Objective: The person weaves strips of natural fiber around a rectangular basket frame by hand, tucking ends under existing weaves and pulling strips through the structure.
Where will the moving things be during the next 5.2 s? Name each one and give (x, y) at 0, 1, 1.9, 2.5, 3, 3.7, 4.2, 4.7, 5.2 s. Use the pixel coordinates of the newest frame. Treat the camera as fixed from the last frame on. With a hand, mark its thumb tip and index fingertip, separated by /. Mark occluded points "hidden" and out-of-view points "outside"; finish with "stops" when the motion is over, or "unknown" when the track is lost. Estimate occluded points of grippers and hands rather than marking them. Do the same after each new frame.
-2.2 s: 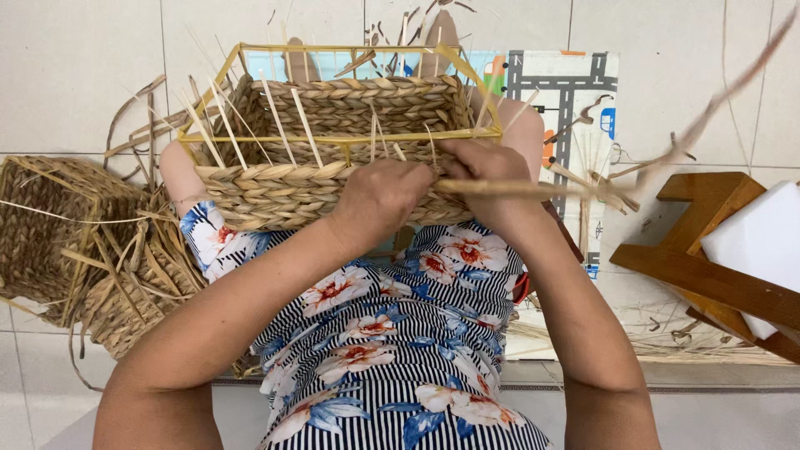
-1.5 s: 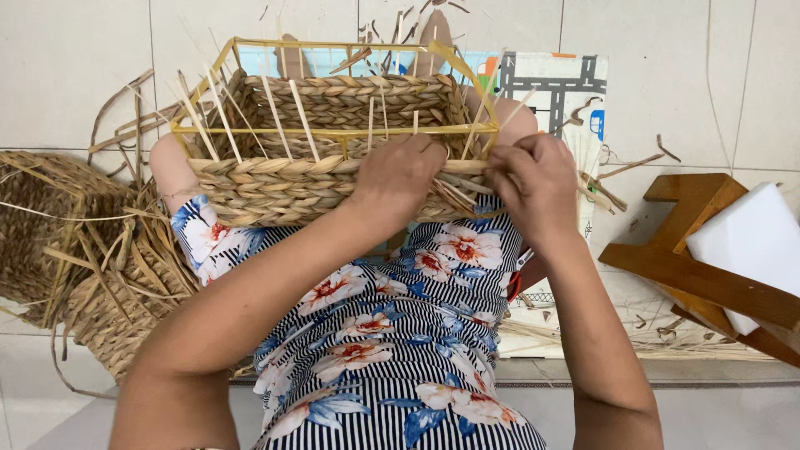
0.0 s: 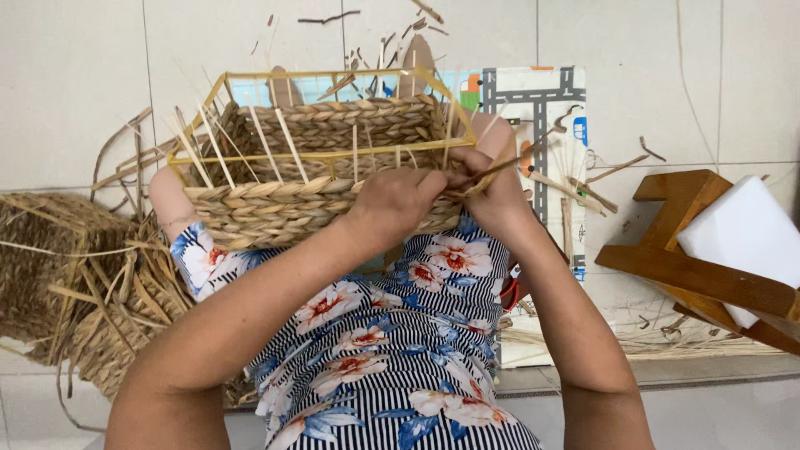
unfinished woven basket with yellow frame: (322, 162) (317, 158) (316, 158) (315, 155) (319, 154) (322, 158) (326, 157) (343, 154) (338, 150)
long thick tan fiber strip: (498, 169) (483, 242) (558, 138) (577, 137) (400, 159) (414, 162) (433, 155) (647, 156) (622, 152)
left hand: (433, 192)/(441, 183) (441, 173)/(438, 173) (453, 167)/(445, 164) (447, 176)/(448, 174) (463, 171)/(467, 158) (459, 167)/(458, 166) (454, 176)/(457, 169) (494, 173)/(504, 158) (491, 151)/(493, 145)
right hand: (457, 180)/(449, 163) (461, 187)/(468, 183) (469, 193)/(477, 180) (478, 153)/(481, 148) (478, 147)/(475, 130) (509, 141)/(512, 138) (527, 141)/(529, 113) (675, 155)/(666, 163) (491, 189)/(481, 190)

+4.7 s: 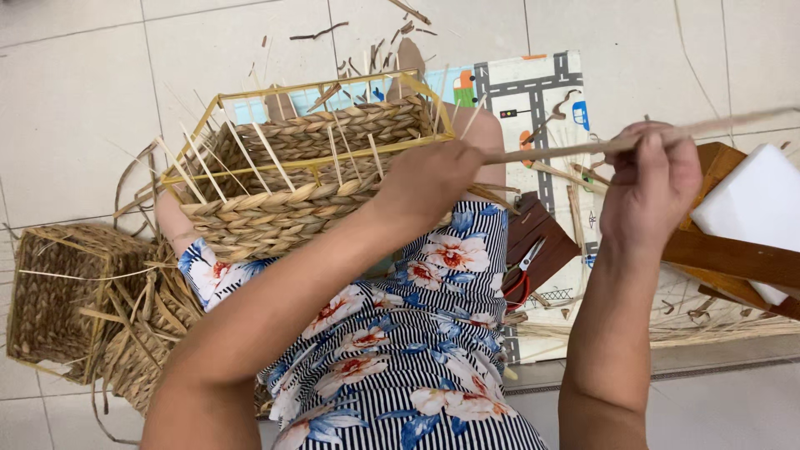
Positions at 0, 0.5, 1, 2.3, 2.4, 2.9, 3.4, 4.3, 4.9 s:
unfinished woven basket with yellow frame: (312, 169) (314, 164) (314, 163) (322, 205) (316, 207) (307, 214) (301, 220) (303, 221) (297, 214)
long thick tan fiber strip: (612, 146) (594, 144) (604, 190) (360, 314) (358, 314) (346, 320) (343, 320) (346, 316) (343, 309)
left hand: (463, 175)/(471, 160) (465, 154)/(466, 147) (454, 163)/(459, 165) (254, 252)/(257, 243) (267, 252)/(268, 246) (252, 246)/(253, 236) (266, 247)/(266, 239) (274, 229)/(266, 220) (195, 313)/(194, 316)
right hand: (644, 143)/(636, 151) (469, 191)/(461, 192) (496, 161)/(493, 157) (399, 168)/(400, 143) (390, 162)/(396, 133) (273, 256)/(273, 241) (372, 177)/(371, 166) (541, 169)/(555, 162) (430, 199)/(433, 179)

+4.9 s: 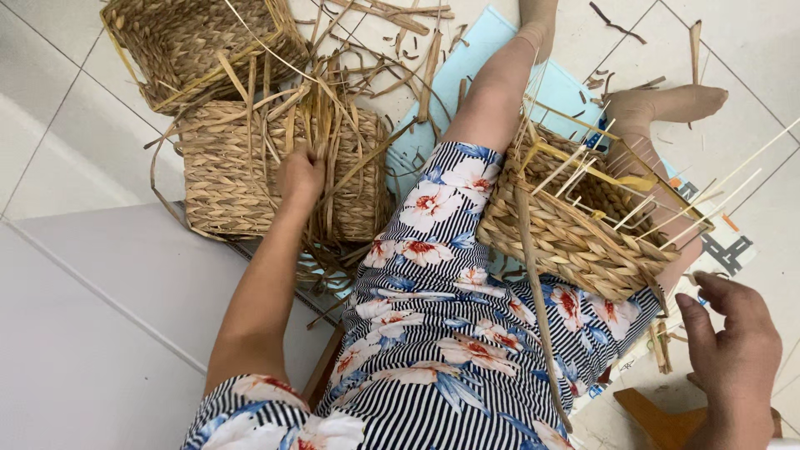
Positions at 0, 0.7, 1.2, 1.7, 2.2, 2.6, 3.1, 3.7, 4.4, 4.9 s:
long thick tan fiber strip: (540, 306) (540, 306) (540, 306) (540, 306) (540, 306) (540, 306) (559, 328) (644, 256) (667, 270) (670, 251)
bunch of flat golden fiber strips: (306, 144) (456, 153) (574, 228) (642, 253) (651, 261) (657, 257) (660, 258) (664, 266) (596, 283) (664, 250)
left hand: (321, 164)/(316, 165) (511, 185)/(518, 183) (478, 162)/(480, 152) (550, 229)/(557, 215) (537, 198)/(543, 187) (525, 219)/(532, 210) (546, 200)/(559, 195) (553, 203)/(554, 195) (564, 207)/(573, 201) (560, 223)/(567, 216)
right hand: (684, 300)/(704, 289) (607, 302)/(616, 275) (704, 319)/(701, 311) (576, 262)/(599, 225) (587, 237)/(597, 230) (538, 210)/(551, 200) (552, 258)/(540, 234) (550, 230)/(552, 233) (607, 256)/(620, 247) (694, 268)/(728, 252)

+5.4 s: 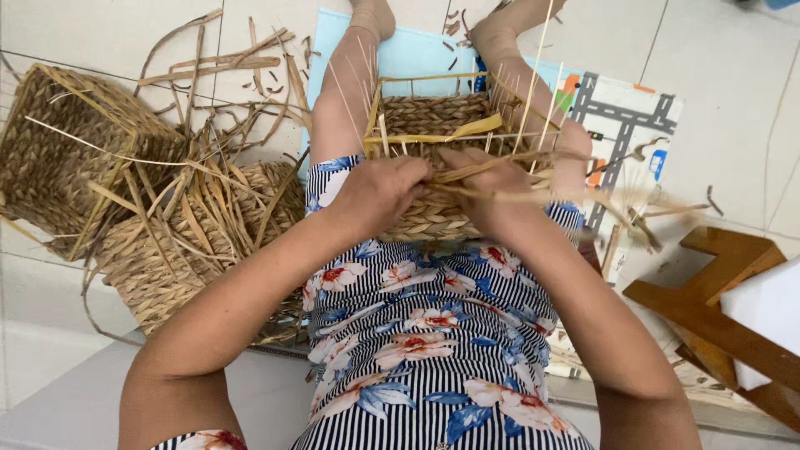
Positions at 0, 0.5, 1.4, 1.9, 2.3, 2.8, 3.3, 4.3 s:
unfinished woven basket with yellow frame: (456, 162) (459, 163) (461, 160) (458, 165) (457, 165) (456, 166) (451, 164) (439, 169)
long thick tan fiber strip: (538, 196) (471, 228) (500, 260) (498, 253) (567, 200) (591, 135) (524, 227) (481, 241)
bunch of flat golden fiber strips: (519, 162) (552, 198) (539, 236) (561, 216) (567, 206) (534, 223) (544, 219) (541, 212)
left hand: (424, 188)/(423, 179) (429, 176)/(436, 170) (436, 176)/(434, 172) (439, 177)/(443, 172) (442, 178)/(447, 173) (443, 181)/(442, 182) (433, 190)/(438, 178) (421, 192)/(424, 200)
right hand: (448, 181)/(437, 158) (472, 180)/(473, 167) (444, 196)/(458, 183) (682, 252)/(720, 204) (500, 201)/(495, 192) (467, 226)/(469, 215) (453, 204)/(451, 192) (427, 212)/(424, 200)

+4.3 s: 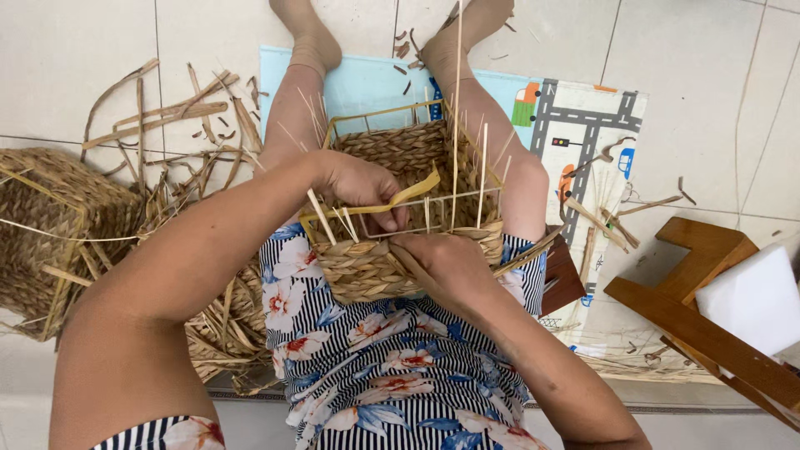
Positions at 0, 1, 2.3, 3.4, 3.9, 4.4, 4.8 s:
long thick tan fiber strip: (450, 297) (459, 295) hidden (435, 169) (409, 224) (525, 213) (533, 199)
bunch of flat golden fiber strips: (506, 265) (509, 254) (436, 261) stops
left hand: (392, 229)/(396, 234) (395, 223)/(389, 226) (421, 220)/(406, 222) (361, 198)/(360, 178) (314, 217)/(323, 220) (400, 211)/(399, 204) (395, 204)/(400, 200)
right hand: (396, 259)/(391, 246) (399, 255)/(397, 235) (464, 229)/(463, 213) (426, 180)/(430, 154) (540, 190)/(536, 180) (483, 199)/(488, 191) (504, 189)/(500, 194)

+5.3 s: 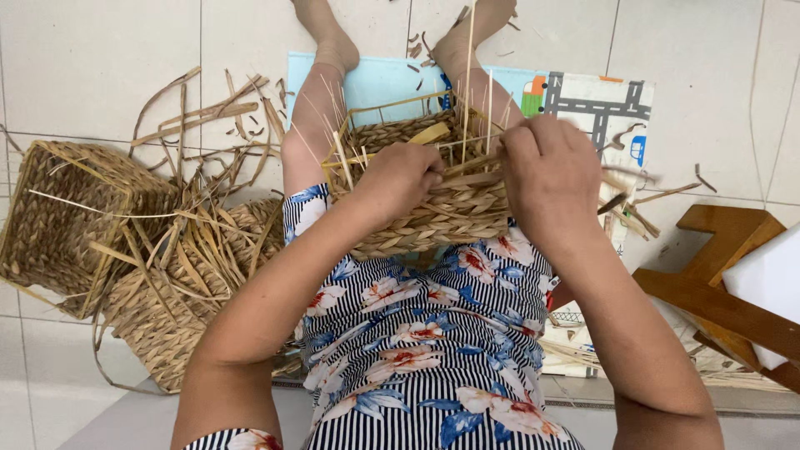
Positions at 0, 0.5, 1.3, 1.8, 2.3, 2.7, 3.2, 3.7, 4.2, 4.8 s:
long thick tan fiber strip: (531, 156) (546, 146) (517, 199) (525, 185) (525, 206) (496, 204) (524, 136) (539, 142) (534, 169) (545, 165)
bunch of flat golden fiber strips: (525, 169) (547, 139) (505, 186) (521, 191) (516, 189) (498, 185) (504, 183) (506, 182) (510, 194) (502, 182)
left hand: (439, 183)/(439, 177) (436, 181)/(426, 177) (440, 178)/(443, 169) (434, 184)/(436, 183) (435, 170)/(424, 154) (444, 178)/(447, 177) (453, 180)/(447, 173) (457, 185)/(453, 181) (451, 183)/(456, 175) (462, 172)/(465, 167)
right hand: (509, 158)/(516, 152) (480, 177)/(475, 165) (448, 208)/(447, 209) (484, 186)/(484, 174) (544, 214)/(542, 220) (491, 216)/(494, 201) (476, 214)/(476, 204) (501, 179)/(475, 193) (526, 165)/(560, 114) (498, 200)/(504, 189)

